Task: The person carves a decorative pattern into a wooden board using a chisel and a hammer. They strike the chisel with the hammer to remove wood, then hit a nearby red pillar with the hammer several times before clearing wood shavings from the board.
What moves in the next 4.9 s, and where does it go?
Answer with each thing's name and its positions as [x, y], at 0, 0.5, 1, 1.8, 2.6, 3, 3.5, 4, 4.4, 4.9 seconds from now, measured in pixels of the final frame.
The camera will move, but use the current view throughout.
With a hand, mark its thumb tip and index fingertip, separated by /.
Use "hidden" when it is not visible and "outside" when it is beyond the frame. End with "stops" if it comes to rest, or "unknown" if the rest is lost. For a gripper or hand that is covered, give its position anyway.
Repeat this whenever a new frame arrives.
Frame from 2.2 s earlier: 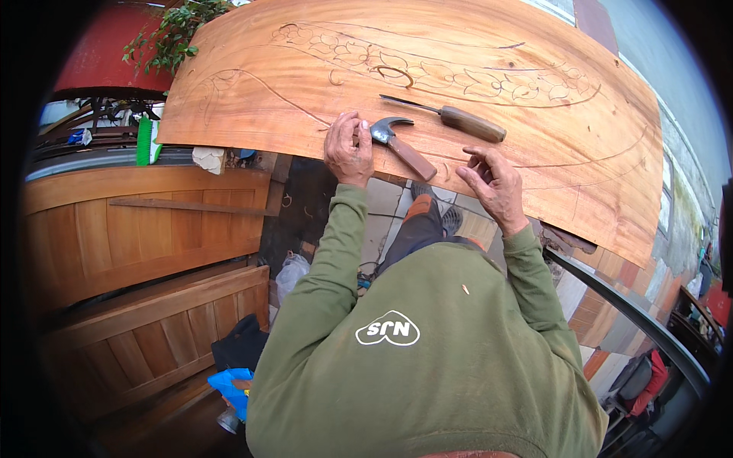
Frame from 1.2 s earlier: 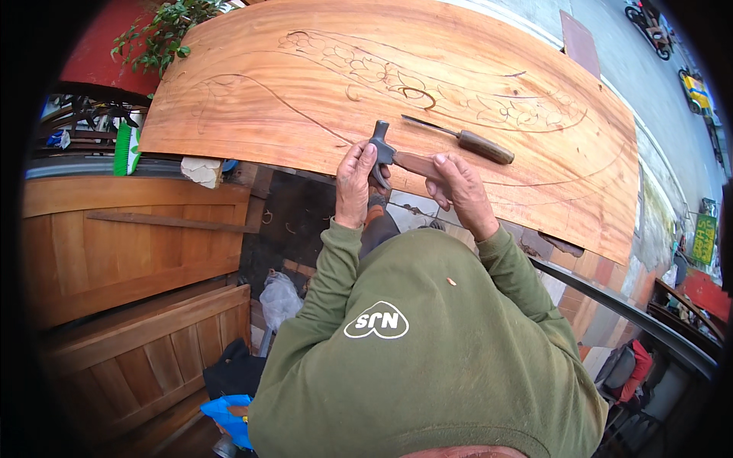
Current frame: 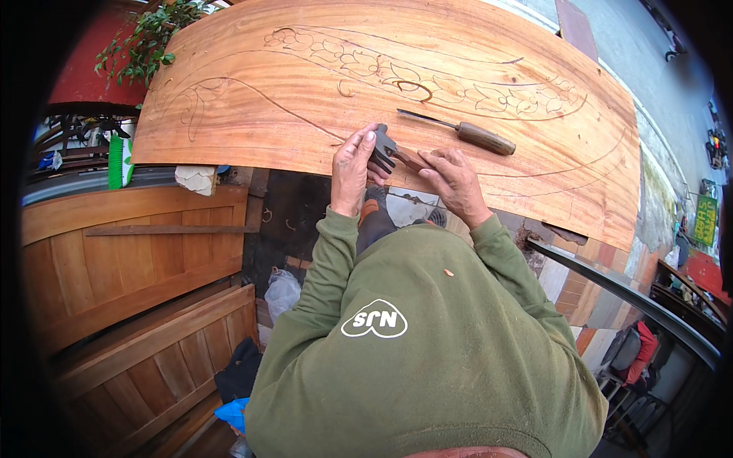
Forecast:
claw hammer with short wooden handle: [402, 156] [400, 160] [402, 159] [401, 166] [400, 165] [401, 164] [400, 165] [401, 165] [419, 154] [435, 172]
left hand: [371, 133]/[380, 127] [369, 142]/[374, 133] [375, 149]/[376, 133] [369, 162]/[372, 142] [368, 157]/[372, 141] [367, 155]/[375, 142] [367, 160]/[372, 143] [370, 161]/[374, 145] [380, 152]/[381, 133] [434, 191]/[425, 157]
right hand: [422, 175]/[423, 155] [419, 181]/[422, 155] [418, 182]/[422, 155] [417, 189]/[423, 158] [415, 187]/[421, 159] [415, 187]/[422, 160] [415, 191]/[421, 160] [417, 186]/[422, 159] [449, 154]/[436, 153] [454, 153]/[432, 153]

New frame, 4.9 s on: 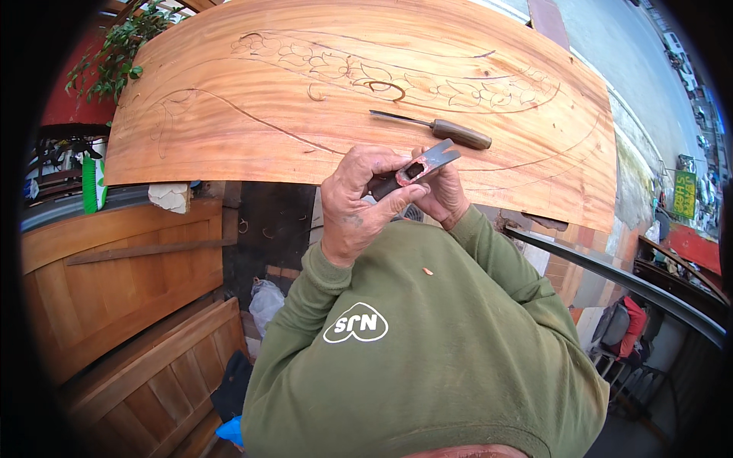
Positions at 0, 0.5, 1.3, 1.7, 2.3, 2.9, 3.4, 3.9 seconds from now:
claw hammer with short wooden handle: [412, 173] [429, 183] [423, 183] [420, 181] [424, 172] [419, 159] [402, 151] [401, 149]
left hand: [413, 193]/[402, 159] [433, 206]/[420, 170] [427, 209]/[411, 161] [423, 204]/[407, 159] [426, 192]/[412, 149] [416, 178]/[412, 157] [398, 169]/[391, 150] [394, 168]/[386, 152]
right hand: [430, 151]/[407, 153] [412, 144]/[411, 160] [412, 151]/[403, 166] [409, 150]/[403, 166] [415, 155]/[401, 158] [410, 151]/[395, 154] [415, 145]/[394, 159] [416, 142]/[389, 153]

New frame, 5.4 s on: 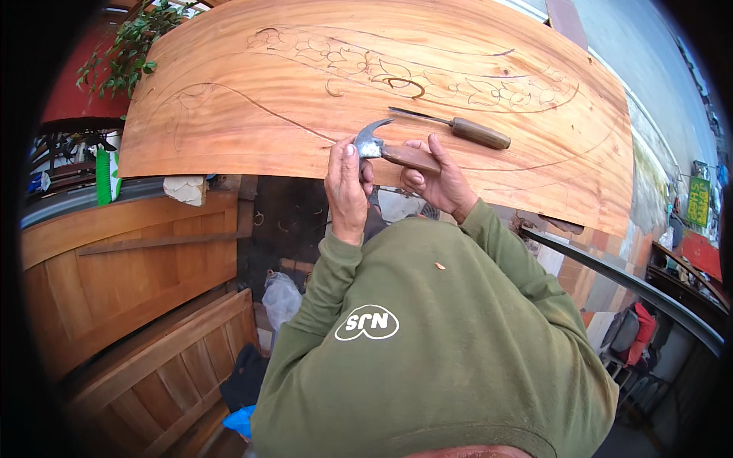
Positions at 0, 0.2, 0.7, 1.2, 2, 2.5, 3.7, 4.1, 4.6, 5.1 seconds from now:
claw hammer with short wooden handle: [394, 153] [391, 155] [387, 154] [379, 163] [382, 163] [380, 159] [352, 140] [345, 140] [356, 139] [354, 138]
left hand: [352, 146]/[365, 141] [350, 147]/[362, 145] [340, 153]/[357, 149] [333, 155]/[357, 157] [340, 155]/[367, 145] [338, 153]/[366, 139] [272, 51]/[269, 49] [307, 120]/[307, 109] [336, 136]/[338, 111] [339, 142]/[347, 112]
right hand: [436, 136]/[406, 145] [436, 141]/[405, 145] [426, 155]/[400, 142] [408, 198]/[388, 150] [400, 217]/[392, 153] [391, 193]/[393, 148] [355, 153]/[358, 128] [348, 149]/[350, 125] [357, 146]/[357, 127] [353, 146]/[355, 127]

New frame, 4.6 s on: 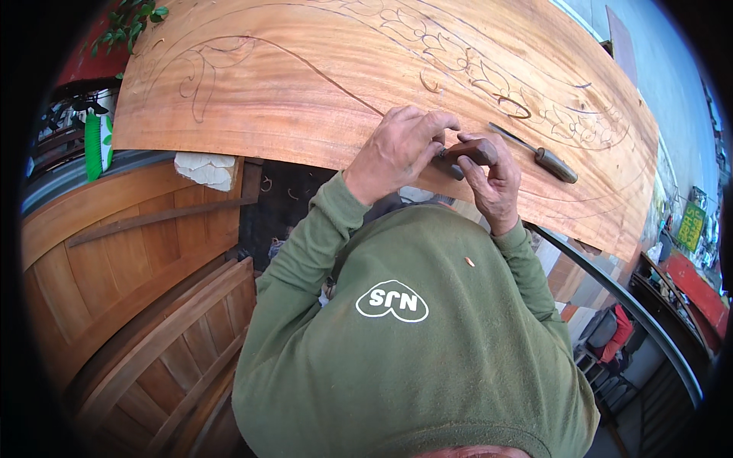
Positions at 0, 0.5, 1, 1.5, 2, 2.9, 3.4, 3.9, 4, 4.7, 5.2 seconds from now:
claw hammer with short wooden handle: [458, 153] [457, 152] [454, 153] [448, 147] [455, 150] [455, 151] [451, 149] [454, 147] [455, 146] [458, 155] [478, 150]
left hand: [437, 146]/[455, 124] [435, 150]/[462, 125] [438, 150]/[441, 124] [430, 150]/[429, 123] [436, 155]/[432, 123] [433, 160]/[433, 152] [427, 156]/[427, 149] [429, 156]/[431, 146] [430, 156]/[430, 147] [428, 135]/[434, 128] [436, 118]/[436, 117]
right hand: [456, 160]/[463, 142] [452, 161]/[461, 141] [451, 162]/[459, 143] [445, 158]/[451, 138] [460, 155]/[466, 140] [451, 160]/[459, 140] [444, 159]/[450, 138] [447, 156]/[453, 136] [448, 156]/[453, 135] [455, 166]/[463, 145] [511, 153]/[496, 136]

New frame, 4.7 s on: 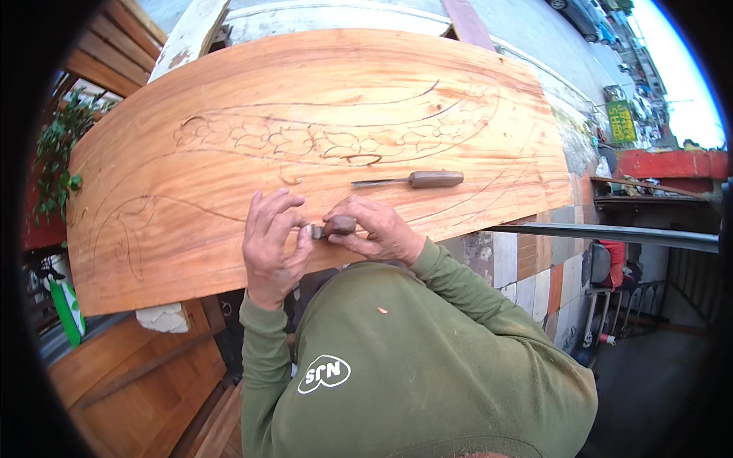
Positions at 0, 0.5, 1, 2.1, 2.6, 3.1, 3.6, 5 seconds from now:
claw hammer with short wooden handle: [332, 229] [346, 216] [374, 212] [409, 207] [412, 218] [402, 210] [400, 209] [380, 220]
small metal nail: hidden hidden hidden [410, 227] hidden hidden hidden [375, 266]
left hand: [298, 228]/[297, 222] [295, 212]/[298, 209] [311, 209]/[300, 198] [399, 236]/[389, 227] [406, 266]/[408, 264] [396, 255]/[397, 253] [399, 246]/[394, 242] [367, 270]/[361, 271]
right hand: [335, 239]/[331, 219] [372, 202]/[357, 193] [415, 193]/[395, 171] [416, 186]/[394, 194] [407, 190]/[386, 197] [403, 185]/[386, 194] stops

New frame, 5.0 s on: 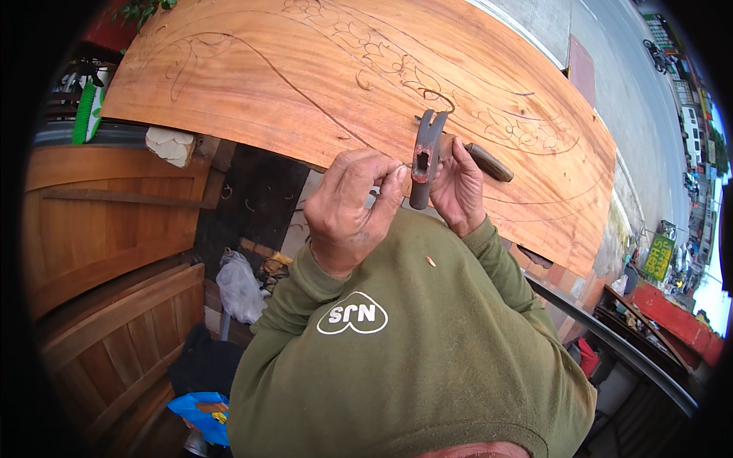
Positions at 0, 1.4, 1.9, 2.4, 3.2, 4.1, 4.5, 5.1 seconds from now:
claw hammer with short wooden handle: [424, 160] [453, 170] [458, 168] [452, 170] [433, 160] [415, 151] [385, 122] [305, 73]
small metal nail: [407, 167] [422, 180] [429, 179] hidden hidden hidden hidden hidden
left hand: [395, 169]/[392, 160] [410, 192]/[405, 177] [421, 186]/[415, 172] [427, 183]/[425, 168] [424, 177]/[424, 162] [417, 172]/[375, 111] [376, 138]/[341, 91] [277, 92]/[232, 72]
right hand: [459, 141]/[445, 139] [462, 145]/[446, 140] [458, 146]/[441, 142] [457, 144]/[436, 140] [449, 144]/[430, 144] [447, 136]/[429, 131] [431, 120]/[415, 112] [397, 22]/[380, 28]

